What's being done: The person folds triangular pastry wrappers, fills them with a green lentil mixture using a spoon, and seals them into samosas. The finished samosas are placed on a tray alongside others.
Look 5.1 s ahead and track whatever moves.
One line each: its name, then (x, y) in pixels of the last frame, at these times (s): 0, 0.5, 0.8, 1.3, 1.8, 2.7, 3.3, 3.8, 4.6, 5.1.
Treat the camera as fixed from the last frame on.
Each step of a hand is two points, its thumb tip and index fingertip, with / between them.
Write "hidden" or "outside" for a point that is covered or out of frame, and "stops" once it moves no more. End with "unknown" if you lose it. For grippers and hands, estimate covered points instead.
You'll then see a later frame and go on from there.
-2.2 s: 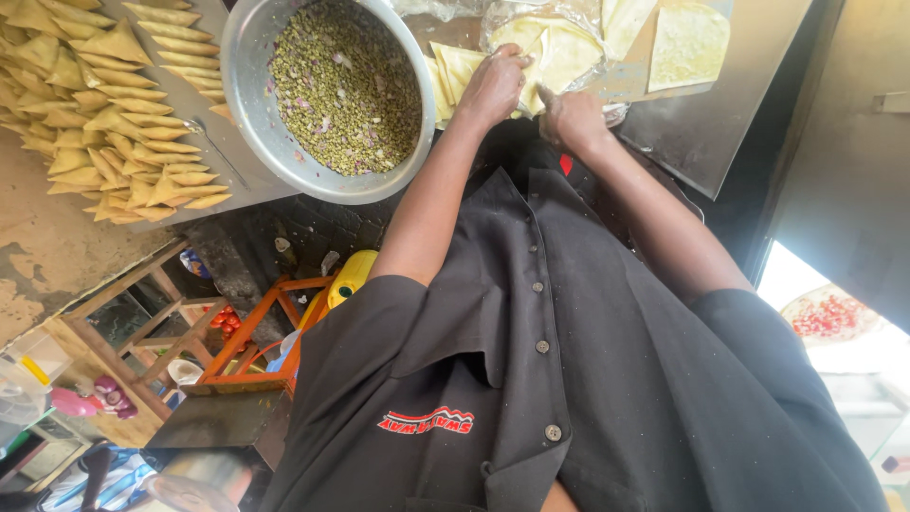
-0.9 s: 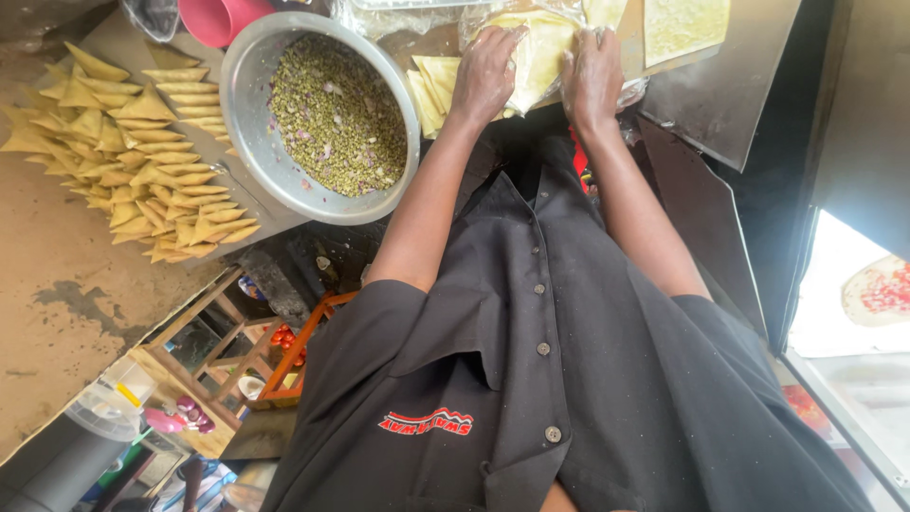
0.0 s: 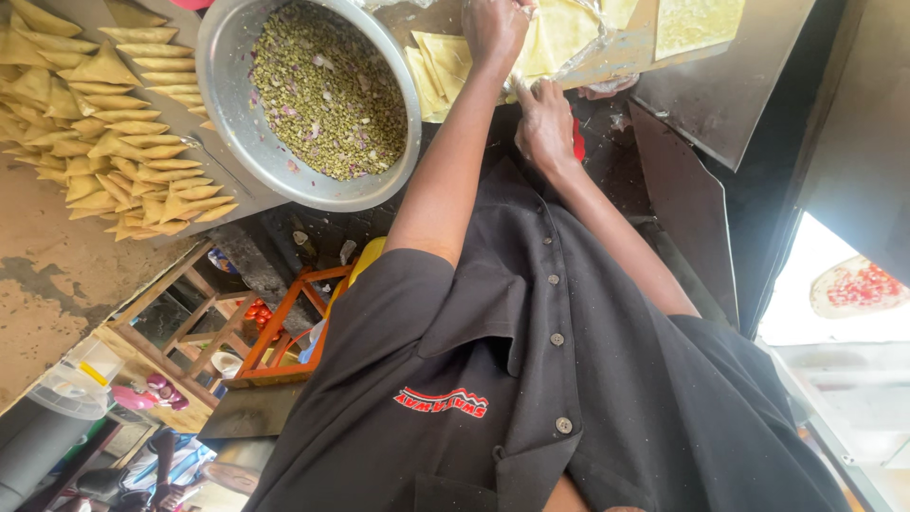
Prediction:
pale yellow pastry wrapper: (533, 51) (517, 66) (440, 73) stops
pale yellow pastry wrapper: (572, 28) (572, 28) (518, 52) (510, 64) (563, 66) (560, 102) (544, 70) stops
left hand: (529, 6)/(520, 5) (493, 99)/(497, 94) (484, 122)/(486, 114) (493, 116)/(494, 110) (546, 111)/(554, 67) (522, 95)/(528, 74) (515, 89)/(532, 69) (521, 104)/(533, 80) (513, 87)/(519, 74) (510, 94)/(522, 75)
right hand: (534, 110)/(526, 74) (528, 81)/(532, 65) (526, 48)/(511, 23) (511, 54)/(509, 47) (571, 103)/(574, 95) (587, 97)/(591, 83) (569, 65)/(558, 39) (559, 56)/(537, 28) outside (560, 74)/(542, 41)

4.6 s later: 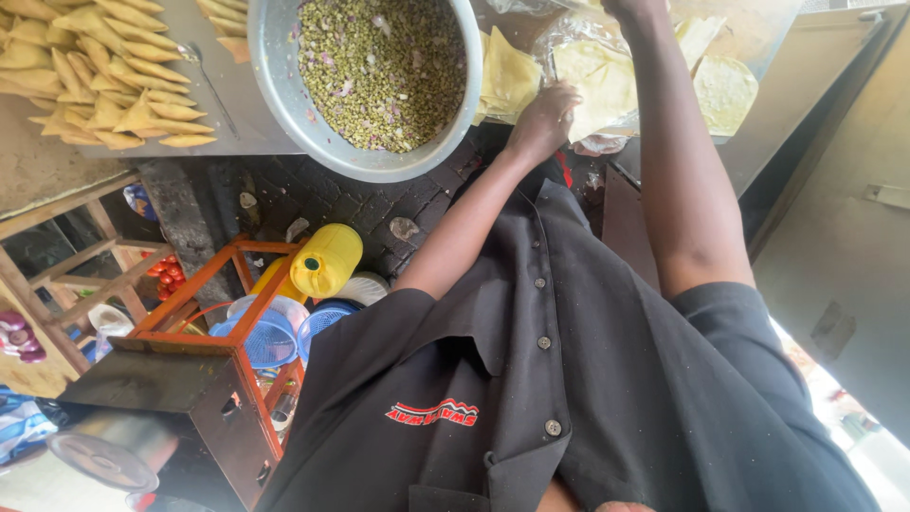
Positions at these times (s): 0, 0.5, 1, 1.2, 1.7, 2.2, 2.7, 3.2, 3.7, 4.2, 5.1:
pale yellow pastry wrapper: (597, 100) (597, 97) (589, 112) (598, 105) (600, 101) (614, 92) (609, 90) (580, 101) (492, 64) stops
pale yellow pastry wrapper: hidden hidden hidden hidden hidden hidden (633, 79) (633, 79) (564, 87) (562, 89) (587, 108)
left hand: (568, 107)/(576, 97) (564, 113)/(580, 99) (562, 104)/(569, 105) (567, 100)/(571, 101) (567, 99)/(570, 101) (588, 92)/(611, 63) (600, 55)/(607, 58) (518, 117)/(524, 105) (494, 141)/(498, 133) (543, 124)/(541, 88) (579, 148)/(601, 134)
right hand: outside/(604, 4) (617, 110)/(609, 74) (611, 129)/(603, 91) (595, 152)/(588, 116) (593, 142)/(590, 113) (636, 108)/(649, 103) (590, 119)/(595, 109) (586, 110)/(596, 104) (575, 76)/(573, 56) (578, 95)/(575, 77) (610, 114)/(593, 89)

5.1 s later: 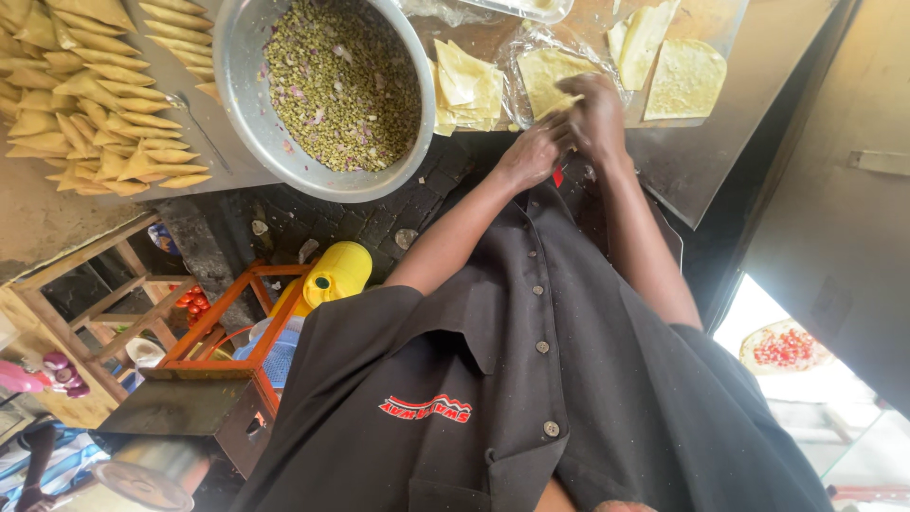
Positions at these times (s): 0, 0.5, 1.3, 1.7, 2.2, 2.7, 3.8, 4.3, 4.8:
pale yellow pastry wrapper: (563, 105) (605, 166) (547, 90) (551, 95) (551, 89) (557, 90) (553, 91) (558, 91) (562, 88)
left hand: (561, 146)/(581, 129) (590, 175)/(607, 156) (512, 92)/(516, 72) (528, 121)/(542, 97) (522, 122)/(536, 105) (526, 102)/(539, 89) (519, 101)/(531, 96) (515, 99)/(530, 96) (526, 92)/(539, 81)
right hand: (586, 108)/(566, 86) (582, 98)/(565, 83) (591, 94)/(597, 64) (572, 101)/(553, 68) unknown

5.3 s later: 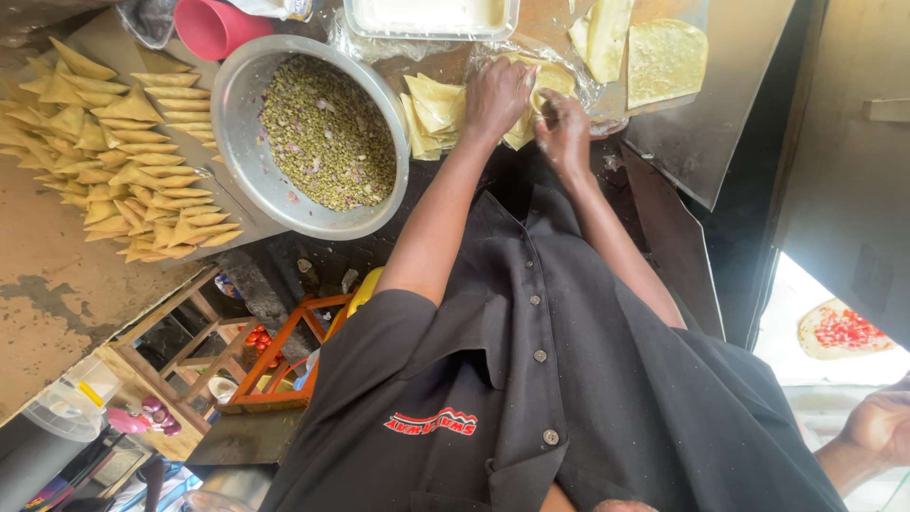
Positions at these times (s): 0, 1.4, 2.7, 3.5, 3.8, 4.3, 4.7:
pale yellow pastry wrapper: (532, 111) (461, 91) stops
pale yellow pastry wrapper: (557, 80) (529, 102) (535, 112) (483, 147) (507, 167) (538, 132) (541, 131)
left hand: (531, 76)/(519, 76) (495, 166)/(494, 154) (521, 122)/(520, 115) (477, 176)/(477, 172) (481, 164)/(485, 151) (517, 134)/(508, 123) (501, 125)/(509, 120)
right hand: (542, 116)/(545, 91) (561, 105)/(564, 86) (552, 106)/(550, 94) (596, 65)/(590, 64) (556, 109)/(550, 87) (565, 125)/(565, 101) (573, 109)/(572, 113)

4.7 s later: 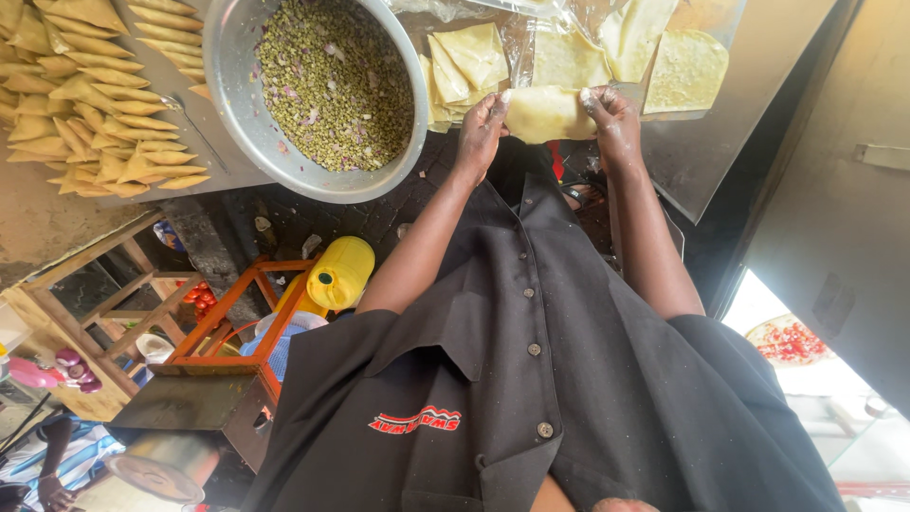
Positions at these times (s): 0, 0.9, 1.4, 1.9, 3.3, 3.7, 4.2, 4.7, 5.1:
pale yellow pastry wrapper: (547, 114) (543, 84) (556, 82) (565, 72) (552, 79) (558, 81) (564, 73) (574, 70) (575, 71)
left hand: (508, 100)/(515, 97) (520, 68)/(522, 49) (528, 94)/(550, 71) (537, 99)/(556, 84) (543, 110)/(546, 105) (509, 102)/(516, 81) (527, 89)/(543, 66) (530, 74)/(541, 75) (533, 72)/(544, 74)
right hand: (584, 97)/(581, 101) (578, 87)/(566, 55) (590, 89)/(576, 39) (586, 79)/(570, 36) outside (571, 5)/(562, 16) (575, 101)/(572, 49) (567, 127)/(554, 88) (565, 124)/(557, 97)

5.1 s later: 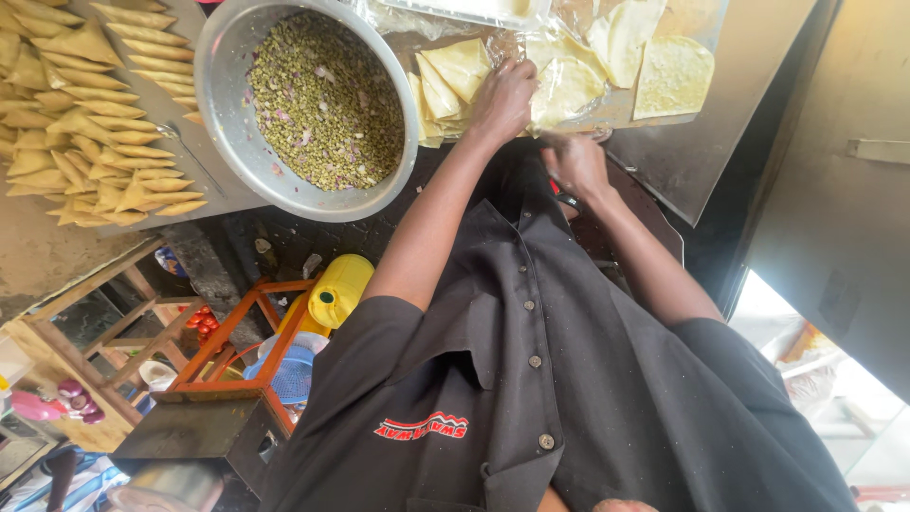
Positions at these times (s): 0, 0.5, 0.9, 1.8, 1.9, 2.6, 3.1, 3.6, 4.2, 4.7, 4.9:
pale yellow pastry wrapper: (563, 88) (568, 85) (555, 88) (460, 80) stops
pale yellow pastry wrapper: hidden hidden (571, 78) (571, 78) (560, 80) (533, 86) (471, 116) (500, 86) (532, 126) (554, 126) (548, 106)
clear plastic wrap: (552, 65) (552, 65) (552, 65) (552, 65) (552, 65) (535, 80) (569, 17) outside stops
left hand: (522, 91)/(533, 92) (542, 79)/(554, 59) (551, 54)/(557, 52) (450, 162)/(448, 149) (460, 154)/(458, 142) (516, 122)/(516, 106) (446, 152)/(435, 135) (492, 134)/(483, 113) (470, 140)/(498, 126) (488, 152)/(490, 141) (483, 130)/(480, 122)
right hand: (556, 140)/(547, 114) (593, 101)/(602, 91) (557, 130)/(555, 103) (562, 111)/(570, 90) (573, 114)/(584, 98) (538, 118)/(531, 98) (573, 25)/outside (560, 79)/(538, 86) (530, 138)/(523, 122) (549, 128)/(548, 116) (553, 113)/(554, 102)

